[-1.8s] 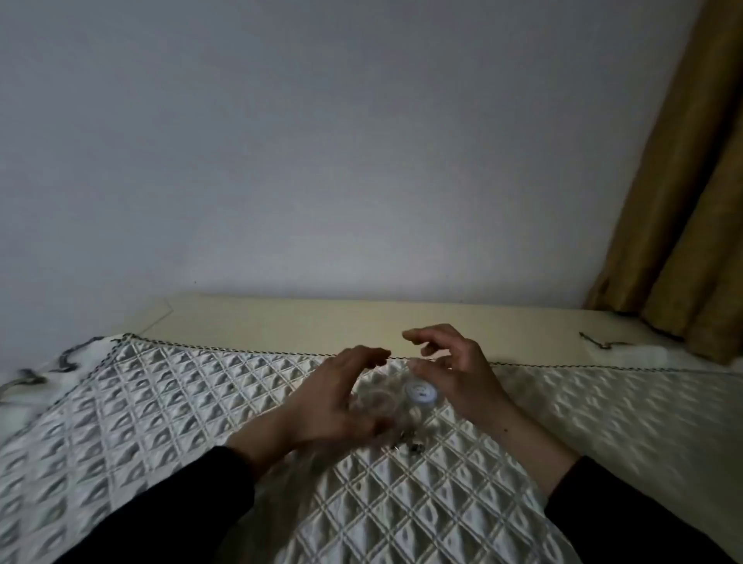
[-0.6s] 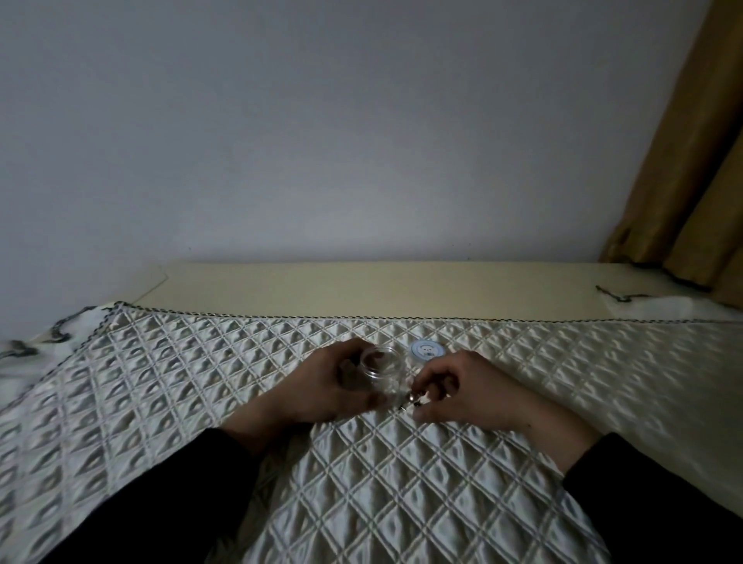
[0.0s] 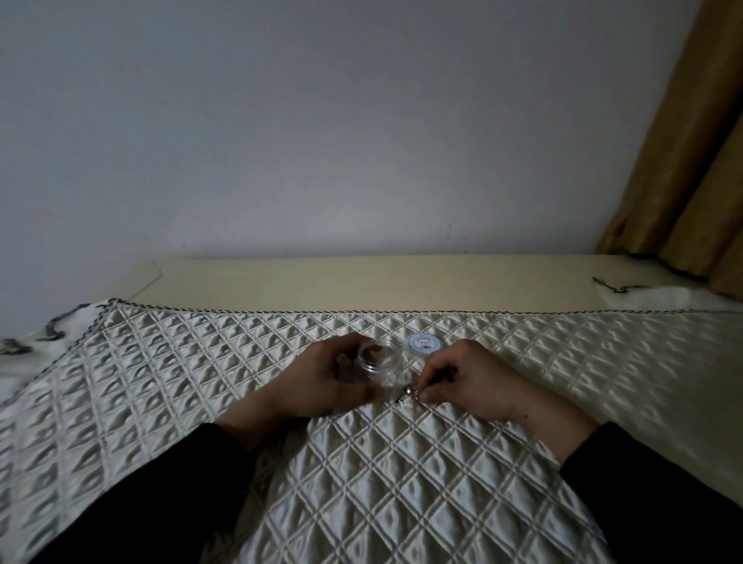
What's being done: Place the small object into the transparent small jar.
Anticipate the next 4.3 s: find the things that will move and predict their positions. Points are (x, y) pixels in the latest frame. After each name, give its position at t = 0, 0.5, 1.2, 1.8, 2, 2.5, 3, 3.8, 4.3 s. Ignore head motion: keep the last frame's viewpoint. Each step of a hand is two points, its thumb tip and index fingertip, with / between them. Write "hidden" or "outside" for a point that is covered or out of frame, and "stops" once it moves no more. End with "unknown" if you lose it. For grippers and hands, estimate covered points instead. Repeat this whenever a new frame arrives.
small metal stud: (418, 392) (416, 378) (413, 355) (386, 340) (386, 340) (385, 340) hidden hidden hidden
right hand: (421, 396)/(419, 394) (417, 378)/(423, 383) (413, 356)/(426, 372) (386, 334)/(396, 348) (384, 337)/(394, 348) (383, 337)/(392, 348) (411, 335)/(400, 328) (391, 416)/(401, 375) (401, 396)/(410, 387)

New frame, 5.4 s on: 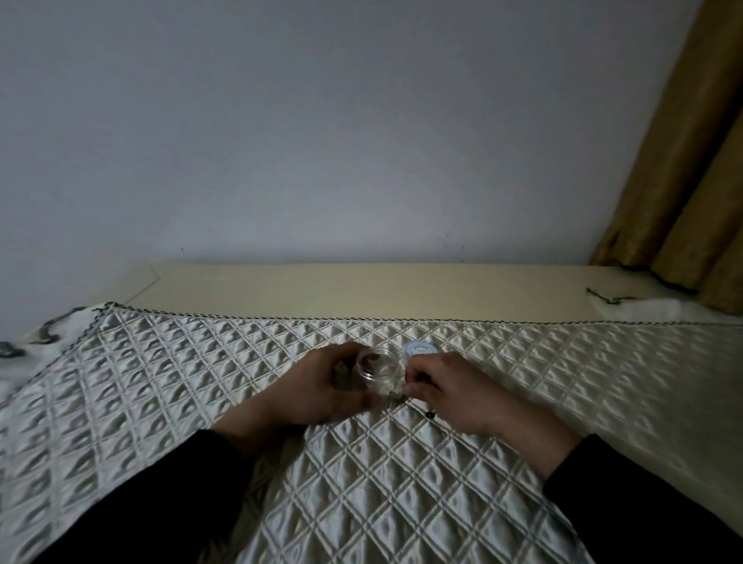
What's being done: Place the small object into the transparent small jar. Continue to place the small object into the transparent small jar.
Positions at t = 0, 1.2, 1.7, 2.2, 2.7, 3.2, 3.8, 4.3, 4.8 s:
small metal stud: (405, 387) (383, 351) (382, 350) hidden hidden hidden hidden hidden hidden
right hand: (401, 386)/(414, 392) (386, 348)/(391, 355) (388, 347)/(384, 349) (397, 347)/(379, 342) (406, 371)/(407, 370) (382, 423)/(398, 384) (389, 412)/(400, 389) (398, 392)/(405, 392) (397, 390)/(406, 389)

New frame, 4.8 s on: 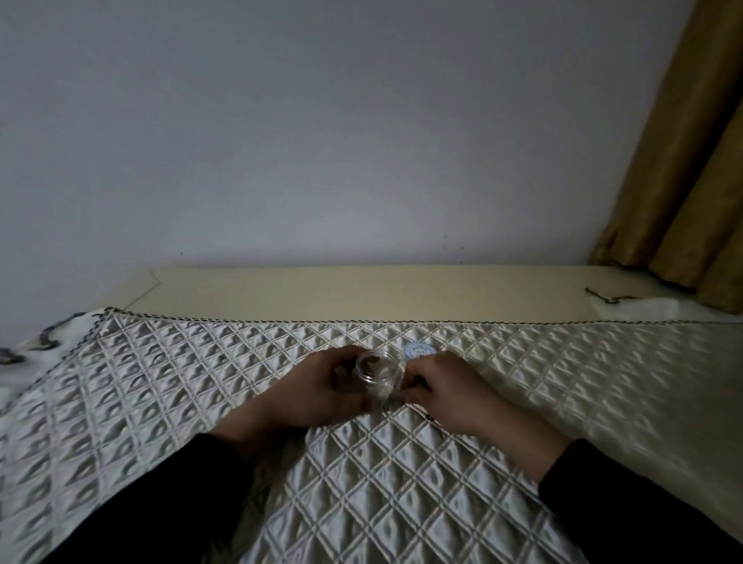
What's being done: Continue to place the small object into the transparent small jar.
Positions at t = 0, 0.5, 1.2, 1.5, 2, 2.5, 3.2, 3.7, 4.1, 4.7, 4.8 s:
small metal stud: (401, 393) (402, 394) (410, 391) (403, 361) (384, 355) (385, 355) hidden hidden hidden hidden hidden
left hand: (373, 398)/(376, 360) (379, 398)/(378, 359) (377, 397)/(377, 360) (377, 397)/(377, 362) (384, 395)/(382, 363) (383, 400)/(383, 366) (391, 399)/(382, 364) (379, 398)/(377, 362) (373, 399)/(375, 361) stops
right hand: (397, 392)/(406, 391) (400, 392)/(405, 392) (410, 387)/(413, 392) (406, 360)/(414, 366) (388, 355)/(393, 360) (388, 354)/(391, 362) (394, 360)/(394, 346) (407, 452)/(408, 381) (394, 417)/(405, 385) (400, 393)/(406, 392) (398, 392)/(404, 390)

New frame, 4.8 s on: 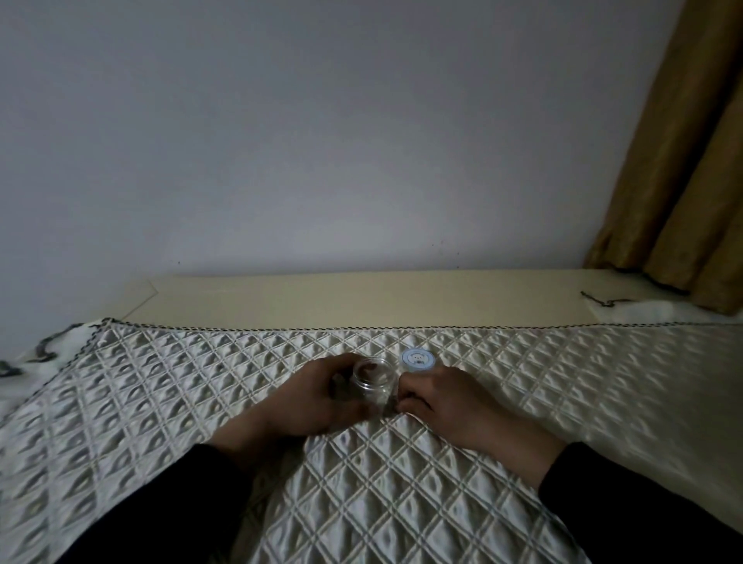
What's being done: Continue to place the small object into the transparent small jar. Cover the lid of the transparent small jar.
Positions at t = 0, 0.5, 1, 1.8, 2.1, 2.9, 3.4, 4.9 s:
small transparent jar: (373, 383) (372, 382) (371, 381) (366, 376) (360, 374) (362, 373) (379, 383) (403, 400)
small dark stud: hidden hidden hidden (388, 406) (410, 365) (406, 398) (398, 356) hidden
left hand: (371, 404)/(373, 366) (371, 404)/(372, 368) (366, 401)/(370, 368) (370, 398)/(369, 363) (363, 392)/(363, 359) (367, 394)/(366, 360) (378, 408)/(373, 368) (398, 418)/(398, 377)
right hand: (396, 399)/(402, 397) (394, 396)/(399, 393) (396, 391)/(402, 394) (387, 406)/(388, 403) (409, 366)/(414, 369) (404, 396)/(412, 398) (396, 354)/(404, 356) (427, 329)/(419, 326)

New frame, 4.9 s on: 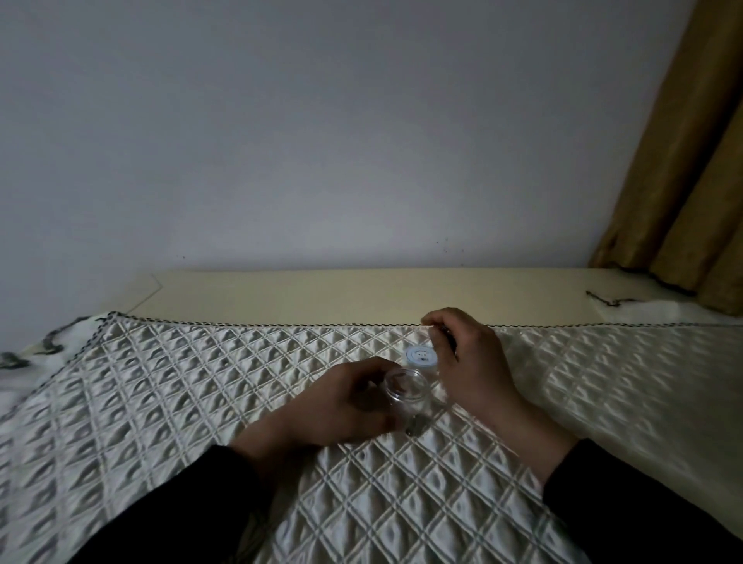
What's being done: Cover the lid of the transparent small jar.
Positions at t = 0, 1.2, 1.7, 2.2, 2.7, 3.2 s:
small transparent jar: (407, 397) (379, 356) (379, 368) (391, 372) (401, 371) (397, 385)
round lid with blue label: (421, 356) (403, 354) (398, 363) (415, 369) (407, 360) (394, 369)
left hand: (402, 415)/(403, 374) (367, 360)/(367, 360) (372, 343)/(389, 357) (391, 390)/(386, 357) (397, 401)/(378, 371) (394, 408)/(379, 367)
right hand: (432, 326)/(424, 323) (403, 380)/(400, 328) (406, 386)/(391, 336) (412, 330)/(429, 389) (424, 321)/(440, 381) (419, 334)/(424, 385)

